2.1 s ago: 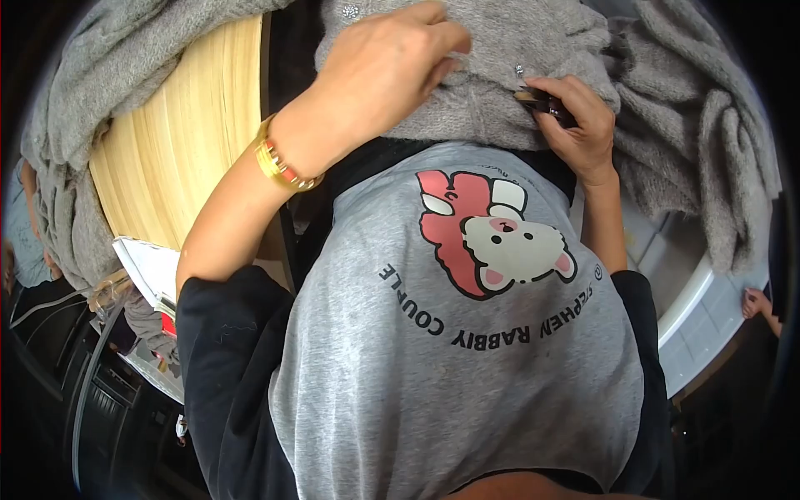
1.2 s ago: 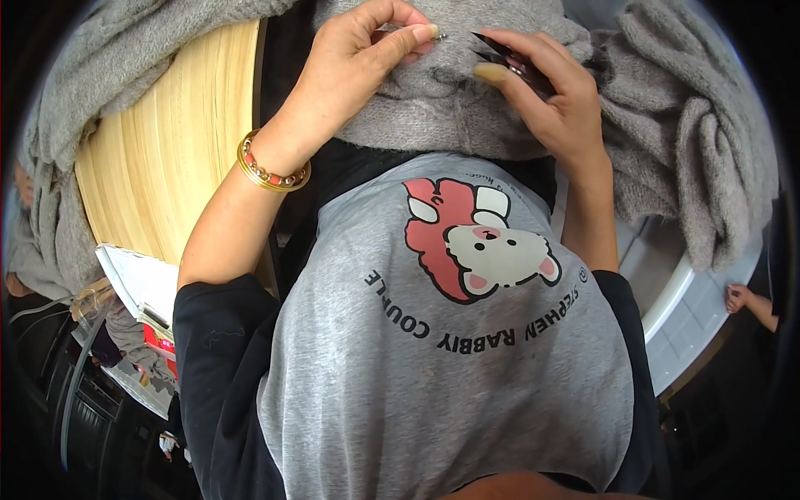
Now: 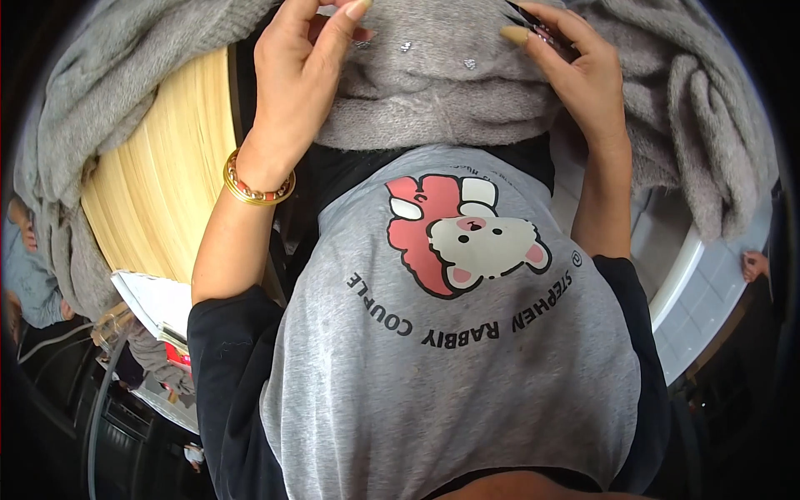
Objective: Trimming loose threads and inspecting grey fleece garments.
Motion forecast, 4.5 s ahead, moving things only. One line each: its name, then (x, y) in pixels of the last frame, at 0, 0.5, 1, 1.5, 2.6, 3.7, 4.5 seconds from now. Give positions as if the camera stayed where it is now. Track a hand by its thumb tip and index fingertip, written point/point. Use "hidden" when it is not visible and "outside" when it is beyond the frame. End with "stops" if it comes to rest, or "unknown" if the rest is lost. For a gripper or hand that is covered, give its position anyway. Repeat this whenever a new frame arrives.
black thread snips: (536, 26) (534, 89) (534, 98) (515, 73) (494, 73) (601, 78) (609, 102)
grey fleece cardigan: (438, 77) (458, 94) (459, 96) (449, 92) (444, 96) outside outside
left hand: outside/(375, 6) (444, 78)/(476, 55) (467, 66)/(463, 59) (463, 41)/(458, 51) (460, 36)/(454, 51) unknown
right hand: (517, 33)/(522, 6) (532, 93)/(534, 74) (533, 103)/(533, 84) (519, 84)/(506, 48) (500, 80)/(492, 53) (590, 84)/(595, 57) (592, 100)/(601, 70)

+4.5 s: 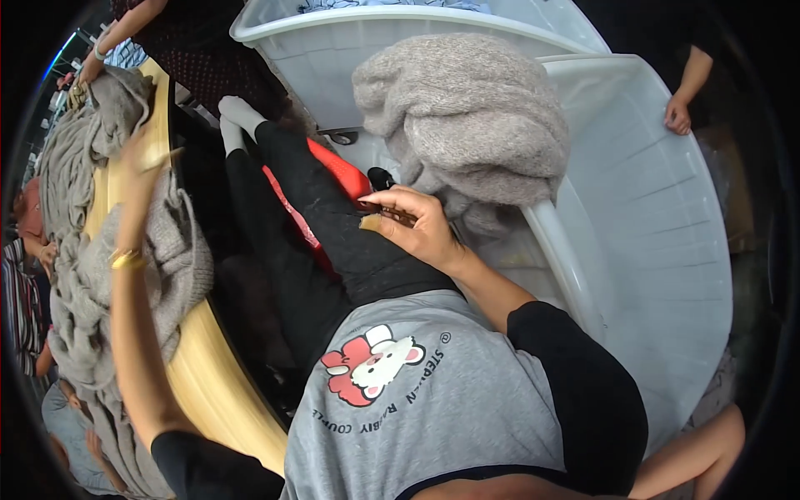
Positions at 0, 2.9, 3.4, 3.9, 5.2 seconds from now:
black thread snips: (390, 212) hidden hidden hidden (336, 195)
grey fleece cardigan: (462, 112) (407, 249) (396, 246) (336, 262) (314, 270)
left hand: (163, 165)/(150, 134) (364, 241)/(351, 222) (347, 185)/(361, 160) (222, 306)/(230, 289) (295, 246)/(285, 242)

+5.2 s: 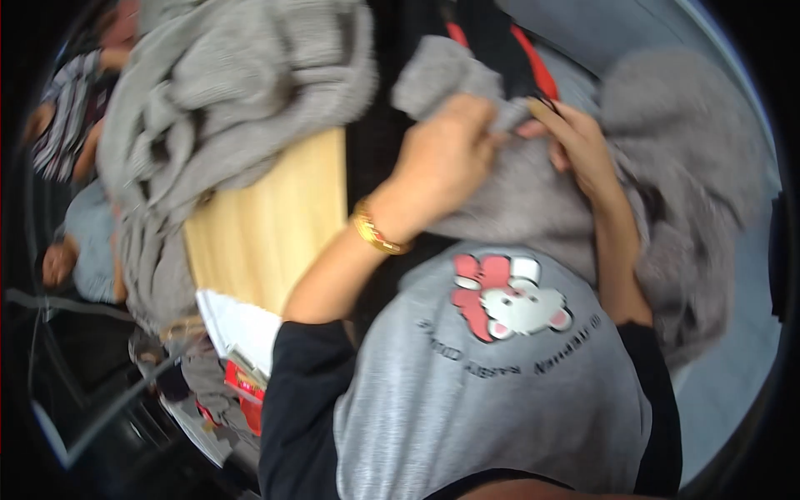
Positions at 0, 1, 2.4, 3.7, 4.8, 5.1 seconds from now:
black thread snips: (550, 106) hidden (591, 151) (582, 121) (575, 132) (569, 136)
grey fleece cardigan: (519, 181) (427, 229) (511, 173) (518, 174) (518, 182) (514, 183)
left hand: (492, 134)/(482, 122) (224, 178)/(244, 105) (549, 142)/(557, 123) (539, 111)/(534, 121) (539, 115)/(536, 128) (539, 114)/(535, 128)
right hand: (540, 106)/(529, 108) outside (559, 159)/(552, 141) (566, 135)/(560, 110) (573, 141)/(566, 124) (569, 141)/(564, 126)

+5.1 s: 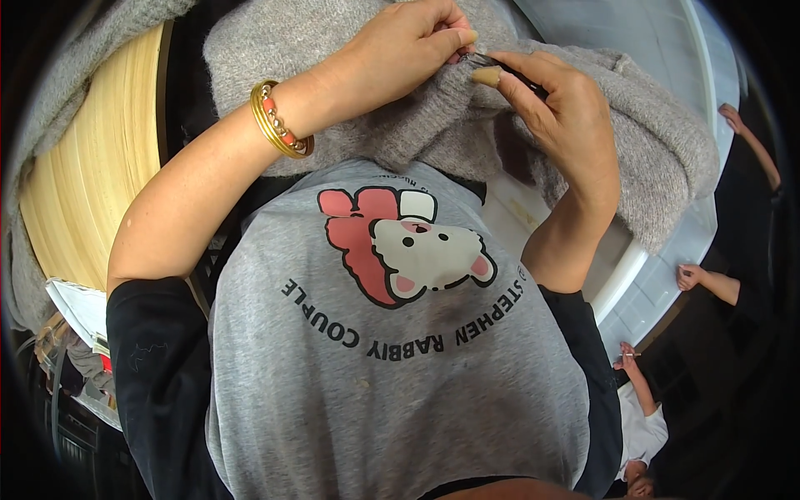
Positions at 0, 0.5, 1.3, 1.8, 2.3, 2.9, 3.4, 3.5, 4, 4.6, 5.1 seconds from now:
black thread snips: (504, 69) (503, 68) (500, 79) (503, 81) (486, 53) (511, 64) (592, 93) (601, 98) (588, 73) stops
grey fleece cardigan: (406, 110) (403, 114) (400, 104) (411, 108) (412, 102) (396, 94) (422, 93) (432, 92) (424, 106) stops
left hand: (472, 31)/(458, 45) (474, 31)/(459, 43) (465, 53)/(456, 57) (457, 50)/(451, 56) (439, 79)/(452, 72) (445, 22)/(462, 5) (406, 17)/outside (398, 10)/outside (538, 90)/(591, 67) (516, 74)/(534, 51) (524, 49)/(517, 37)
right hand: (503, 75)/(500, 54) (499, 74)/(498, 52) (498, 82)/(494, 61) (499, 88)/(498, 65) (464, 55)/(454, 49) (475, 73)/(478, 68) (558, 98)/(558, 85) (571, 103)/(569, 87) (567, 94)/(553, 73) (564, 88)/(550, 68) (566, 84)/(554, 67)

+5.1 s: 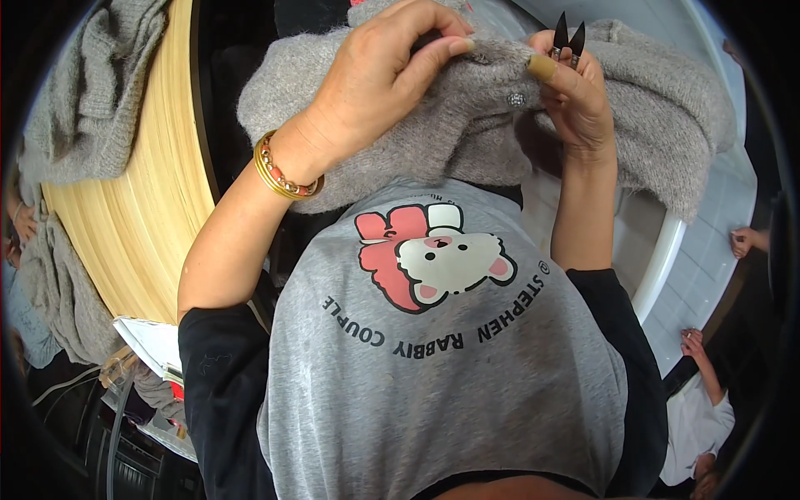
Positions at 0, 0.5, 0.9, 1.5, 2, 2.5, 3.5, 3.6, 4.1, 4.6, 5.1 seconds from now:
black thread snips: (566, 45) (547, 45) (544, 48) (543, 41) (520, 39) (493, 56) (491, 58) (491, 58) (494, 58) (487, 55) (619, 56)
grey fleece cardigan: (422, 125) (419, 129) (413, 129) (412, 119) (404, 127) (400, 129) (398, 130) (398, 131) (400, 132) (389, 123) (401, 108)
left hand: (484, 50)/(475, 40) (470, 61)/(476, 36) (454, 63)/(475, 29) (445, 52)/(451, 20) (437, 24)/(431, 25) (437, 26)/(434, 28) (440, 31)/(438, 31) (439, 32)/(437, 32) (442, 29)/(439, 32) (414, 1)/(419, 8) (380, 42)/(398, 34)
right hand: (551, 67)/(538, 53) (532, 61)/(519, 54) (521, 55)/(503, 47) (529, 45)/(509, 35) (501, 52)/(504, 22) (483, 64)/(470, 39) (477, 69)/(458, 44) (476, 68)/(458, 43) (480, 68)/(465, 44) (454, 71)/(455, 68) (584, 51)/(581, 38)

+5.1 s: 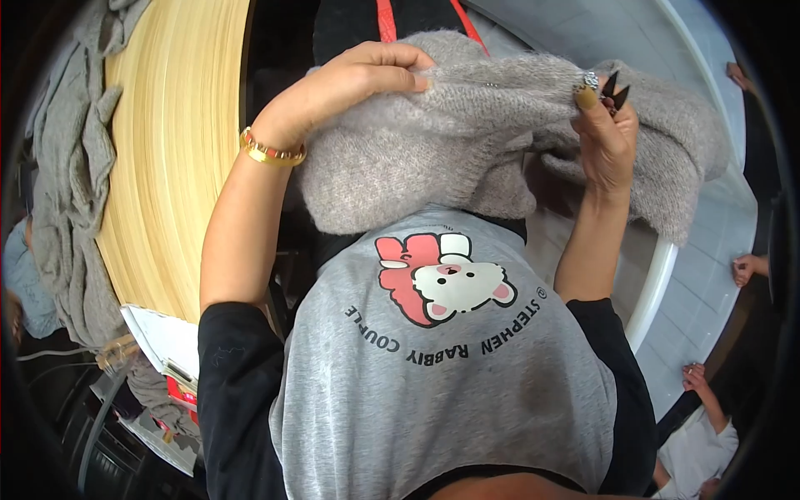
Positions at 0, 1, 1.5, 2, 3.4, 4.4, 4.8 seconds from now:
black thread snips: (611, 97) (603, 128) (573, 127) (577, 127) (511, 119) (500, 111) (509, 124)
grey fleece cardigan: (431, 140) (438, 155) (427, 165) (428, 171) (423, 181) (420, 176) (430, 174)
left hand: (419, 82)/(433, 77) (446, 85)/(457, 73) (458, 89)/(457, 78) (460, 112)/(462, 105) (457, 108)/(466, 106) (456, 108)/(463, 105) (466, 92)/(469, 93)
right hand: (583, 95)/(581, 84) (581, 132)/(578, 121) (550, 138)/(549, 126) (556, 141)/(558, 134) (497, 142)/(477, 106) (484, 133)/(466, 91) (511, 164)/(512, 130)

